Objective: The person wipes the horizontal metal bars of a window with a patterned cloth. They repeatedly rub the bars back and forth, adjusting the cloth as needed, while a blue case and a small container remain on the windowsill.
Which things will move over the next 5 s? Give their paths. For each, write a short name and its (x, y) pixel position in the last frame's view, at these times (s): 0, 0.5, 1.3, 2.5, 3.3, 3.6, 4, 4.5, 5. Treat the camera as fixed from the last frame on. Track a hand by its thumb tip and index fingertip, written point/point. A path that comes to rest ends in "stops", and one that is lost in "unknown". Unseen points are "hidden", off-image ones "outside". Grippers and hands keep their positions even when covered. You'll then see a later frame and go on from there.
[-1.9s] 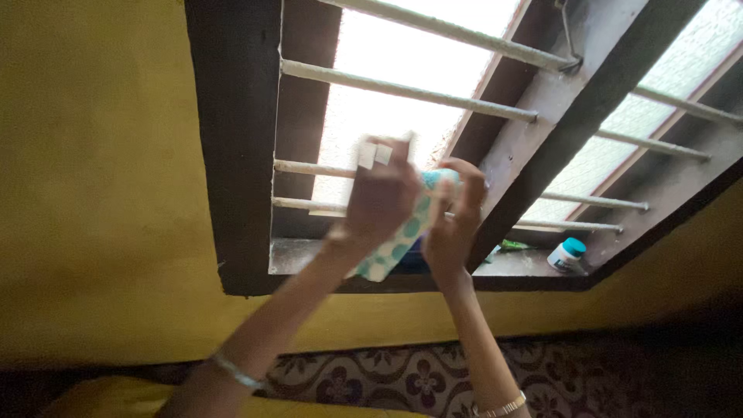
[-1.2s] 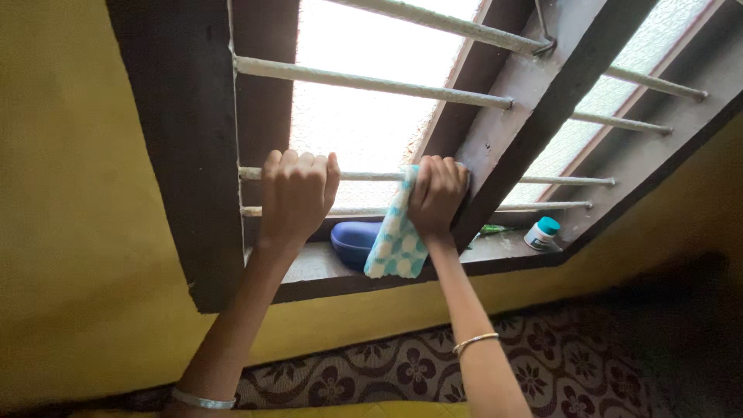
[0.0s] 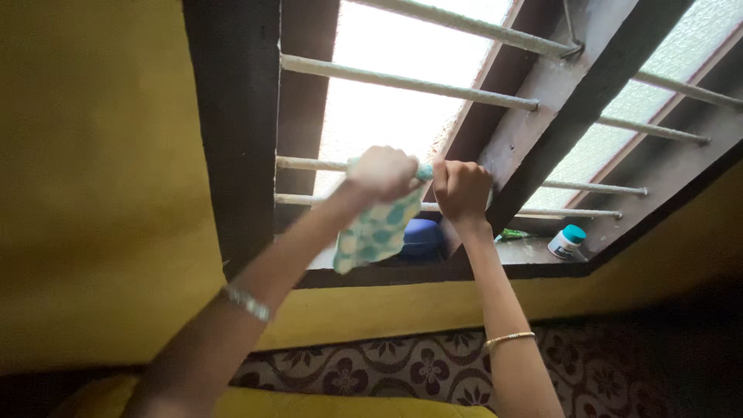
teal and white dotted cloth: (378, 223) (367, 220) (326, 234) (410, 224) (430, 222) (429, 226) (438, 226) (440, 225) (424, 216)
left hand: (421, 187)/(396, 185) (395, 183)/(382, 175) (326, 166)/(321, 137) (383, 153)/(359, 173) (368, 149)/(355, 182) (366, 150)/(357, 183) (413, 147)/(390, 180) (414, 146)/(393, 179) (417, 146)/(397, 176)
right hand: (440, 156)/(443, 180) (439, 155)/(444, 175) (325, 182)/(325, 156) (422, 181)/(424, 162) (438, 161)/(447, 186) (431, 178)/(440, 180) (433, 146)/(441, 178) (440, 153)/(440, 181) (439, 177)/(446, 163)

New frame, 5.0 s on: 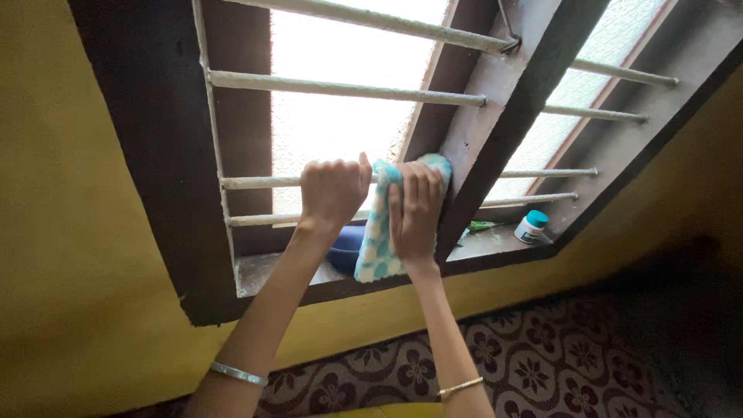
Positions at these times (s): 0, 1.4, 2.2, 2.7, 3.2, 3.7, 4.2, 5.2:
teal and white dotted cloth: (383, 226) (394, 218) (382, 239) (391, 226) (402, 229) (396, 233) stops
right hand: (393, 185)/(399, 169) (405, 168)/(405, 173) (386, 161)/(387, 173) (417, 166)/(413, 175) (408, 158)/(416, 185) (410, 166)/(411, 170) (414, 171)/(410, 179) (409, 164)/(410, 177)

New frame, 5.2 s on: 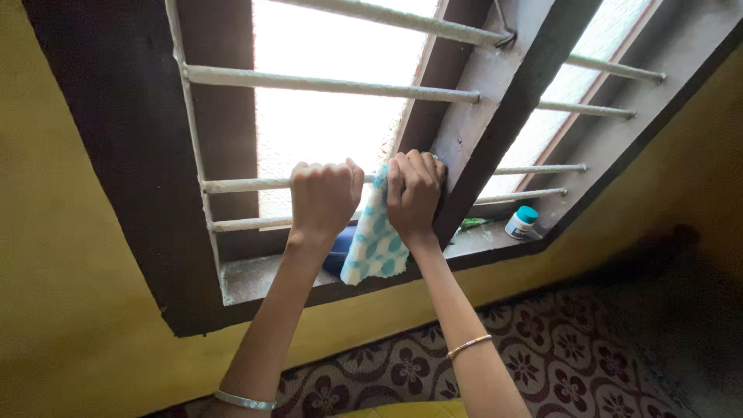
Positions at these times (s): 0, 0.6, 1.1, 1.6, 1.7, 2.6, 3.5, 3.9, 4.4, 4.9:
teal and white dotted cloth: (378, 230) (360, 238) (349, 224) (347, 234) (349, 234) (338, 232) (262, 244) (314, 237) (320, 234) (338, 238)
left hand: (354, 160)/(345, 194) (345, 141)/(329, 156) (337, 164)/(332, 144) (371, 182)/(370, 150) (373, 194)/(355, 174) (377, 188)/(356, 182) (282, 177)/(278, 190) (324, 184)/(320, 174) (294, 146)/(284, 155) (286, 158)/(275, 195)
right hand: (394, 162)/(396, 175) (358, 178)/(353, 167) (385, 162)/(392, 140) (379, 152)/(375, 147) (393, 150)/(386, 157) (390, 168)/(387, 178) (376, 161)/(385, 181) (387, 160)/(382, 178) (324, 175)/(324, 177) (312, 165)/(327, 191)

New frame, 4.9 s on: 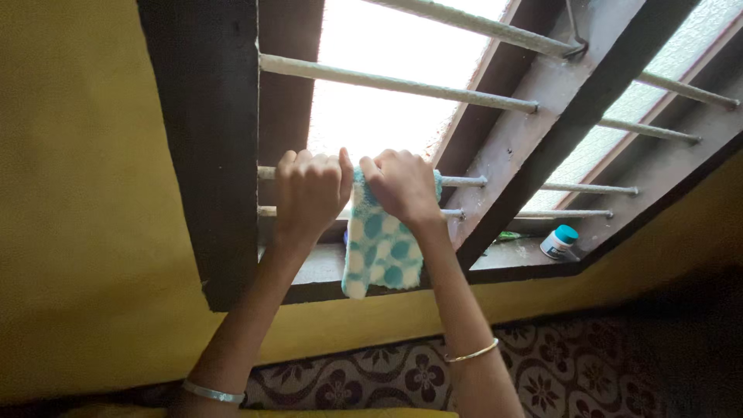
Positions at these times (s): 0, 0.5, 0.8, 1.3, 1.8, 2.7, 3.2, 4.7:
teal and white dotted cloth: (385, 235) (419, 234) (415, 235) (407, 229) (372, 220) (372, 225) (384, 228) (327, 221)
left hand: (346, 151)/(331, 185) (345, 155)/(327, 195) (345, 155)/(327, 194) (327, 152)/(340, 128) (377, 180)/(373, 140) (324, 143)/(313, 169) (425, 202)/(429, 156) (350, 172)/(343, 161)
right hand: (368, 159)/(378, 186) (441, 171)/(437, 179) (443, 167)/(442, 182) (420, 156)/(423, 179) (421, 162)/(423, 146) (351, 151)/(364, 178) (538, 282)/(562, 261) (430, 157)/(436, 180)

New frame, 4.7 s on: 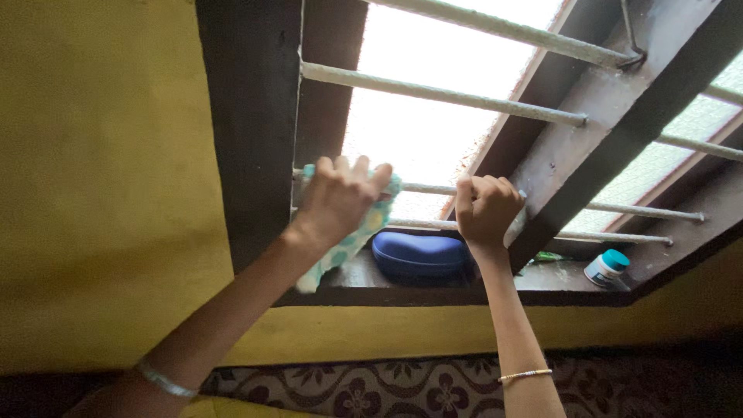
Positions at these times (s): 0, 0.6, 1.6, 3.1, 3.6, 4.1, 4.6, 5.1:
teal and white dotted cloth: (354, 232) (417, 240) (448, 244) (341, 232) (335, 249) (392, 229) (395, 238) (426, 238)
left hand: (381, 185)/(375, 174) (464, 198)/(440, 196) (385, 165)/(362, 199) (368, 187)/(359, 174) (363, 185)/(356, 185) (438, 188)/(425, 180) (384, 155)/(364, 190) (377, 162)/(356, 198)
right hand: (465, 174)/(469, 198) (502, 176)/(474, 175) (484, 184)/(476, 197) (462, 182)/(460, 188) (467, 180)/(461, 190) (468, 178)/(460, 186) (405, 177)/(405, 178) (444, 171)/(446, 195)

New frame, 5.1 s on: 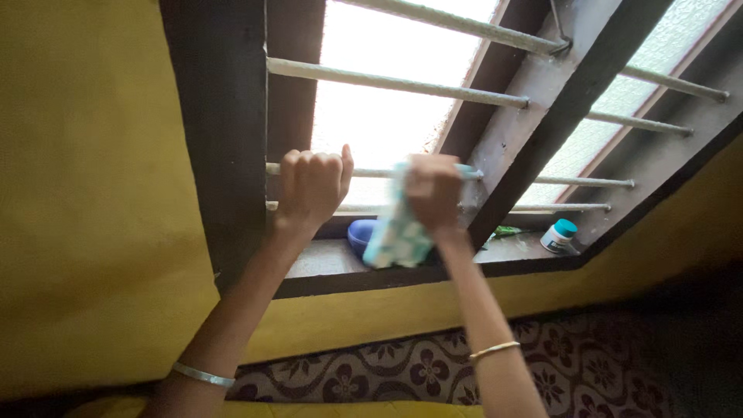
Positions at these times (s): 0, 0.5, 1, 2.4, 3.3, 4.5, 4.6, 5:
teal and white dotted cloth: (402, 221) (443, 229) (364, 224) (310, 228) (384, 224) (417, 219) (419, 219) (423, 237)
left hand: (349, 150)/(331, 187) (350, 151)/(333, 190) (348, 147)/(335, 186) (331, 181)/(330, 168) (376, 150)/(349, 146) (345, 153)/(329, 182) (345, 153)/(329, 178) (361, 160)/(339, 160)
right hand: (413, 155)/(417, 178) (437, 164)/(442, 193) (361, 159)/(367, 177) (446, 155)/(443, 181) (404, 172)/(398, 163) (409, 191)/(422, 158) (417, 195)/(422, 161) (456, 196)/(447, 167)

